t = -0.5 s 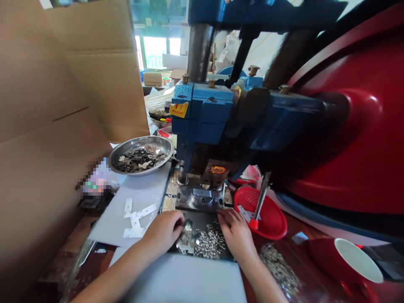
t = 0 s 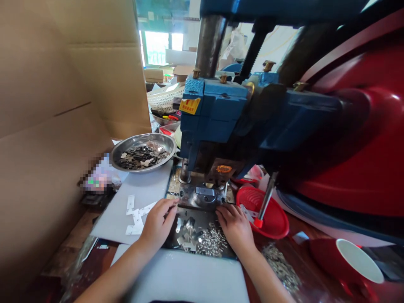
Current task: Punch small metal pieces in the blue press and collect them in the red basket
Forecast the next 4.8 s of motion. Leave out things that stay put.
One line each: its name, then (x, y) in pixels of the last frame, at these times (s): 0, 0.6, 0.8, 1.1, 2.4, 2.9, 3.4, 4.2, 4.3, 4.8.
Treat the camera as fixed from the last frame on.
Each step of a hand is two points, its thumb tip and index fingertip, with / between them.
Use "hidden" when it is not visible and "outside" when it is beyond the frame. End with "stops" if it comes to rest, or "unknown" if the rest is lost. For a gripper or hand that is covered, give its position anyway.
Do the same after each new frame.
flat metal plate with holes: (205, 191) (203, 191) (202, 191) (205, 192) hidden (247, 210) (221, 195) hidden hidden hidden
left hand: (175, 207)/(180, 202) (181, 207)/(186, 203) (185, 203)/(188, 199) (198, 190)/(201, 188) (172, 192)/(175, 190) (183, 213)/(186, 212) (181, 212)/(182, 214) (86, 284)/(96, 277) (114, 249)/(122, 247) (158, 223)/(157, 224)
right hand: (218, 211)/(216, 210) (209, 189)/(208, 191) (207, 196)/(205, 192) (211, 200)/(210, 190) unknown

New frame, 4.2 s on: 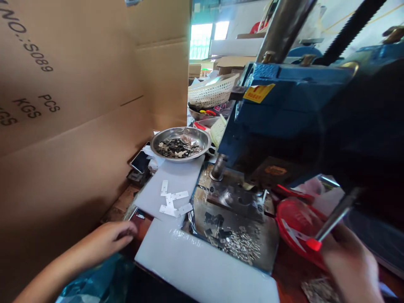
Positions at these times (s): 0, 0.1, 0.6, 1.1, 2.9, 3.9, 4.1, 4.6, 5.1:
flat metal plate with holes: hidden hidden (193, 212) (224, 200) (242, 192) stops
flat metal plate with holes: hidden hidden hidden (171, 210) (169, 195) (223, 234) (226, 232) hidden hidden
left hand: (132, 238)/(138, 237) (152, 220)/(158, 221) (189, 210)/(187, 211) (222, 211)/(223, 210) (166, 192)/(168, 192) (218, 232)/(220, 230) (219, 230)/(221, 228) (209, 222)/(215, 219) (202, 213)/(206, 212)

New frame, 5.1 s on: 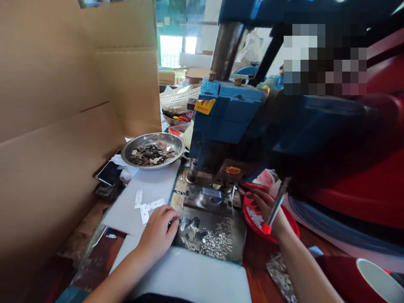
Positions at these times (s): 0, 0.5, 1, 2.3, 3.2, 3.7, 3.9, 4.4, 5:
flat metal plate with holes: (212, 193) (212, 193) (212, 193) (212, 192) (214, 190) (214, 189) (214, 188) (258, 217) (257, 212)
left hand: (177, 219)/(181, 217) (185, 222)/(186, 222) (184, 215)/(188, 211) (201, 189)/(202, 188) (207, 187)/(209, 187) (205, 189)/(208, 185) (205, 187)/(208, 183) (187, 190)/(190, 186) (174, 190)/(178, 187)
right hand: (251, 194)/(249, 191) (234, 218)/(231, 214) (226, 214)/(222, 213) (221, 199)/(217, 197) (217, 201)/(215, 193) (214, 199)/(213, 193) (219, 200)/(216, 193) (272, 228)/(254, 218) (260, 216)/(247, 208)

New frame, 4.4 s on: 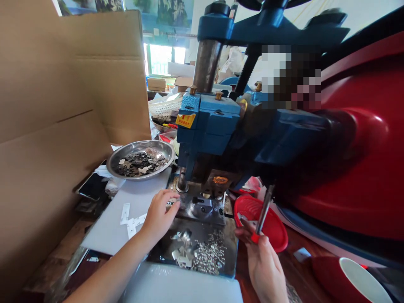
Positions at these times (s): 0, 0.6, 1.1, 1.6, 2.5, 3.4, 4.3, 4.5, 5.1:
flat metal plate with holes: (247, 226) (246, 220) (228, 195) hidden hidden hidden hidden hidden hidden
flat metal plate with holes: (141, 219) (144, 222) (145, 223) (155, 230) (157, 229) (183, 231) (205, 196) (202, 202) (202, 202)
left hand: (176, 201)/(180, 197) (162, 202)/(167, 199) (138, 227)/(138, 223) (149, 225)/(148, 227) (155, 230)/(155, 229) (180, 231)/(183, 212) (200, 199)/(204, 190) (191, 206)/(193, 200) (192, 250)/(192, 243)
right hand: (261, 236)/(244, 226) (249, 224)/(238, 216) (226, 202)/(226, 205) (200, 238)/(197, 241) (207, 213)/(205, 203) (194, 233)/(190, 227) (208, 199)/(206, 196) (216, 209)/(214, 205) (223, 223)/(219, 217)

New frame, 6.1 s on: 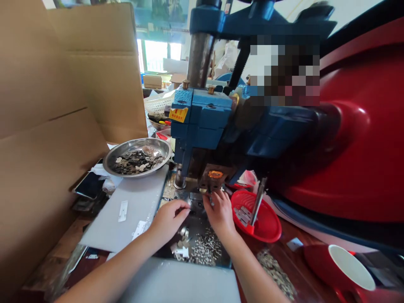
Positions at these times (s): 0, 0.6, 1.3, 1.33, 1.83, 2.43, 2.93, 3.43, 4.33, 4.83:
flat metal plate with holes: (198, 197) (202, 195) (202, 195) (202, 195) (202, 196) (241, 214) (224, 193) hidden hidden hidden
flat metal plate with holes: (140, 229) (140, 229) (140, 229) (140, 229) (140, 229) (140, 230) (136, 231) (167, 222) (189, 209) (199, 197)
left hand: (187, 209)/(191, 209) (194, 192)/(196, 191) (192, 193)/(196, 191) (192, 193)/(197, 191) (193, 190)/(196, 187) (138, 240)/(145, 222) (139, 238)/(141, 225) (169, 218)/(170, 219) (183, 205)/(184, 200) (195, 197)/(195, 195)
right hand: (206, 198)/(205, 198) (205, 205)/(203, 195) (201, 205)/(200, 198) (201, 205)/(200, 198) (213, 208)/(210, 200) (255, 222)/(233, 207) (221, 196)/(222, 199) (200, 231)/(197, 236) (205, 205)/(199, 201) (205, 199)/(204, 199)

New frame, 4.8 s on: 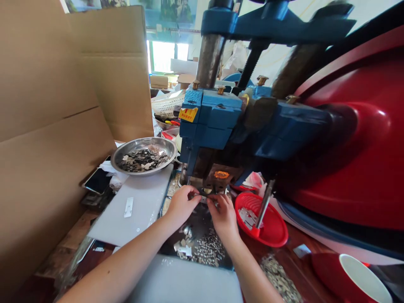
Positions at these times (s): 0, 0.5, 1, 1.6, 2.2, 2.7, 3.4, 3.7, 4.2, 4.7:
flat metal plate with holes: (203, 197) (207, 193) (204, 198) (204, 198) (202, 197) (203, 196) (206, 194) (206, 195) (246, 221) (245, 223)
left hand: (199, 197)/(199, 195) (200, 195)/(205, 189) (188, 228)/(191, 222) (186, 226)/(191, 219) (188, 210)/(190, 208) (195, 193)/(197, 192) (198, 193)/(200, 192) (198, 193)/(200, 191) (178, 193)/(179, 190) (207, 213)/(207, 195)
right hand: (210, 200)/(208, 199) (209, 194)/(207, 192) (221, 217)/(218, 215) (216, 220)/(214, 213) (212, 198)/(210, 198) (205, 205)/(203, 197) (207, 205)/(205, 197) (206, 203)/(204, 198) (254, 222)/(236, 218) (263, 232)/(240, 221)

